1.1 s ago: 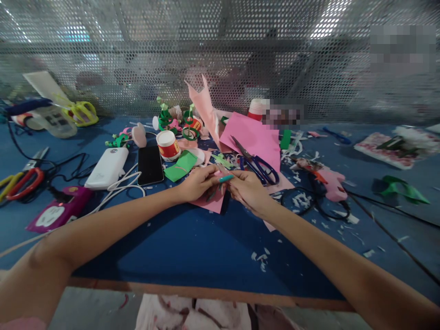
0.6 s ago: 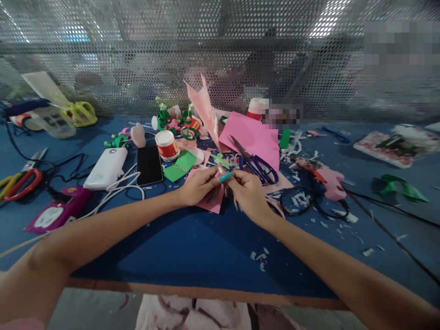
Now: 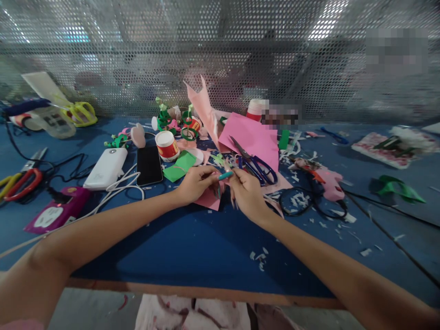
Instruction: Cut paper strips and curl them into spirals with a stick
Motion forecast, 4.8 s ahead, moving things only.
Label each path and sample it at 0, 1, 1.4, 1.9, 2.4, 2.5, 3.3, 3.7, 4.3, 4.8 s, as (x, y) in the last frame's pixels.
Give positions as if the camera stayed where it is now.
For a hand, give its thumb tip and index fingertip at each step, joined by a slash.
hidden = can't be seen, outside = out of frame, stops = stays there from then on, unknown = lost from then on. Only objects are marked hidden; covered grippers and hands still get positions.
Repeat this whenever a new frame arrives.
pink paper strip: (223, 172) (224, 175) (223, 174) (220, 176) (219, 173) (219, 173) (225, 181) (227, 183) (227, 186) (223, 183)
left hand: (224, 176)/(220, 182) (220, 171)/(217, 170) (219, 170)/(218, 167) (216, 171)/(213, 168) (217, 166)/(212, 178) (216, 165)/(210, 179) (216, 172)/(209, 183) (218, 174)/(209, 184) (218, 174)/(211, 185) (224, 178)/(217, 185)
right hand: (225, 170)/(228, 185) (226, 169)/(233, 185) (224, 171)/(229, 184) (218, 174)/(216, 179) (222, 170)/(219, 177) (222, 171)/(218, 177) (226, 168)/(223, 181) (226, 167)/(223, 180) (224, 171)/(230, 187) (225, 176)/(226, 185)

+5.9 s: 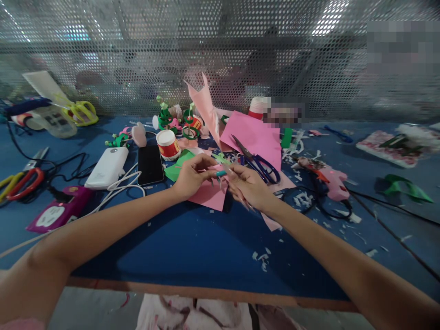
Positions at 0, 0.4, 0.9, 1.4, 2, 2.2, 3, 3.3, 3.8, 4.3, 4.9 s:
pink paper strip: (230, 180) (231, 180) (223, 175) (225, 172) (226, 176) (226, 175) (223, 180) (225, 182) (229, 178) (233, 183) (225, 176)
left hand: (223, 173)/(215, 167) (221, 175)/(215, 165) (222, 179)/(217, 165) (221, 182)/(225, 167) (224, 174)/(218, 174) (226, 178)/(220, 169) (226, 174)/(219, 183) (227, 175)/(216, 184) (225, 171)/(220, 176) (225, 174)/(221, 173) (226, 179)/(220, 182)
right hand: (226, 171)/(223, 180) (227, 165)/(220, 175) (220, 172)/(228, 187) (223, 168)/(228, 184) (217, 179)/(219, 188) (219, 181)/(222, 187) (213, 186)/(217, 189) (212, 187)/(216, 186) (226, 168)/(229, 182) (232, 163)/(226, 177) (222, 173)/(233, 186)

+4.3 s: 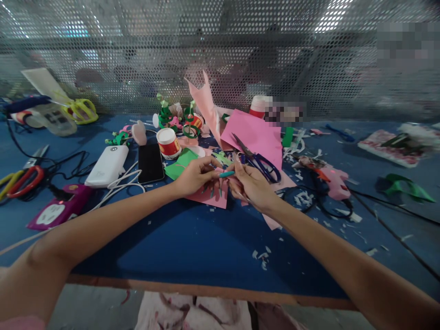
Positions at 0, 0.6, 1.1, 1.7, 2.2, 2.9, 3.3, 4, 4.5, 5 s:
pink paper strip: (234, 182) (226, 174) (234, 195) (238, 194) (238, 196) (236, 192) (233, 192) (233, 193) (233, 194) (237, 192)
left hand: (225, 173)/(221, 172) (226, 178)/(221, 181) (224, 189)/(224, 177) (226, 175)/(222, 170) (226, 169)/(220, 178) (224, 170)/(215, 180) (225, 173)/(218, 183) (228, 179)/(222, 183) (230, 179)/(220, 181) (228, 175)/(220, 176)
right hand: (233, 162)/(226, 176) (223, 172)/(234, 184) (222, 174)/(231, 187) (223, 173)/(229, 182) (227, 168)/(231, 177) (229, 167)/(227, 177) (226, 173)/(226, 180) (225, 174)/(230, 182) (226, 174)/(234, 183) (229, 173)/(229, 182)

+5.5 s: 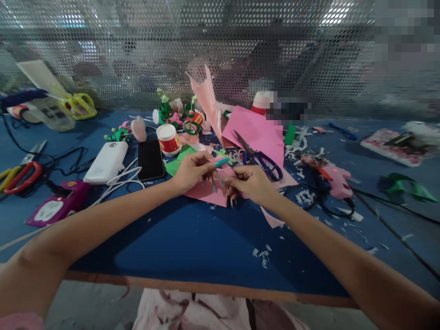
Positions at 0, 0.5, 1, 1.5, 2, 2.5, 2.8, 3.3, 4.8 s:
pink paper strip: (228, 173) (228, 175) (236, 192) (237, 195) (234, 196) (225, 176) (242, 195) (247, 199) (241, 195)
left hand: (223, 164)/(213, 166) (224, 165)/(215, 168) (234, 182)/(223, 185) (231, 186)/(226, 185) (234, 179)/(225, 181) (224, 167)/(222, 169) (223, 166)/(223, 161) (226, 173)/(223, 172) (224, 163)/(214, 171)
right hand: (220, 180)/(229, 187) (225, 171)/(227, 182) (228, 169)/(238, 180) (228, 173)/(235, 182) (230, 169)/(236, 180) (217, 178)/(222, 188) (219, 178)/(224, 194) (216, 186)/(227, 198) (216, 185)/(223, 198)

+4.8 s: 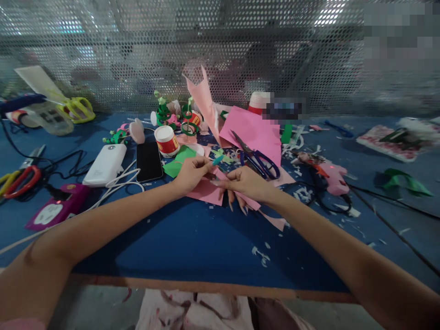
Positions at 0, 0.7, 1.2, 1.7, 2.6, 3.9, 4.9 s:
pink paper strip: (239, 193) (236, 189) (242, 200) (243, 203) (239, 193) (233, 194) (234, 194)
left hand: (221, 163)/(212, 171) (216, 157)/(208, 169) (221, 172)/(215, 178) (222, 171)/(213, 180) (220, 164)/(213, 176) (216, 163)/(216, 169) (218, 165)/(217, 171)
right hand: (214, 185)/(222, 197) (214, 181)/(223, 194) (216, 190)/(222, 196) (217, 190)/(219, 196) (216, 179)/(224, 186) (223, 167)/(227, 177) (223, 167)/(224, 177)

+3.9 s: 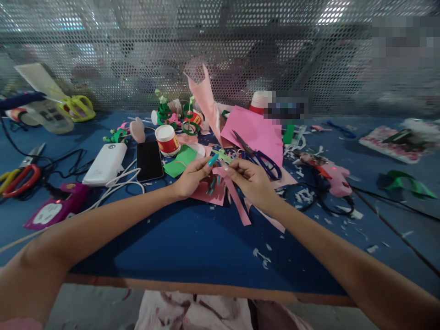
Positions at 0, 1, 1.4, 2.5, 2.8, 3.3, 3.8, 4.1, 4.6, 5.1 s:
pink paper strip: (234, 195) (235, 194) (235, 195) (215, 189) (221, 174) (228, 168) (220, 173) (207, 162) (213, 165) (216, 168)
left hand: (217, 163)/(217, 169) (219, 165)/(218, 171) (223, 166)/(212, 175) (229, 182)/(214, 187) (214, 169)/(218, 176) (223, 171)/(223, 177) (220, 166)/(214, 173) (226, 174)/(215, 174) (231, 182)/(219, 183) (234, 188)/(224, 188)
right hand: (224, 167)/(228, 178) (224, 168)/(225, 177) (229, 163)/(225, 175) (219, 194)/(221, 188) (221, 184)/(231, 184) (218, 187)/(224, 186) (218, 187)/(230, 184) (216, 187)/(225, 189) (216, 192)/(223, 190) (215, 195)/(234, 194)

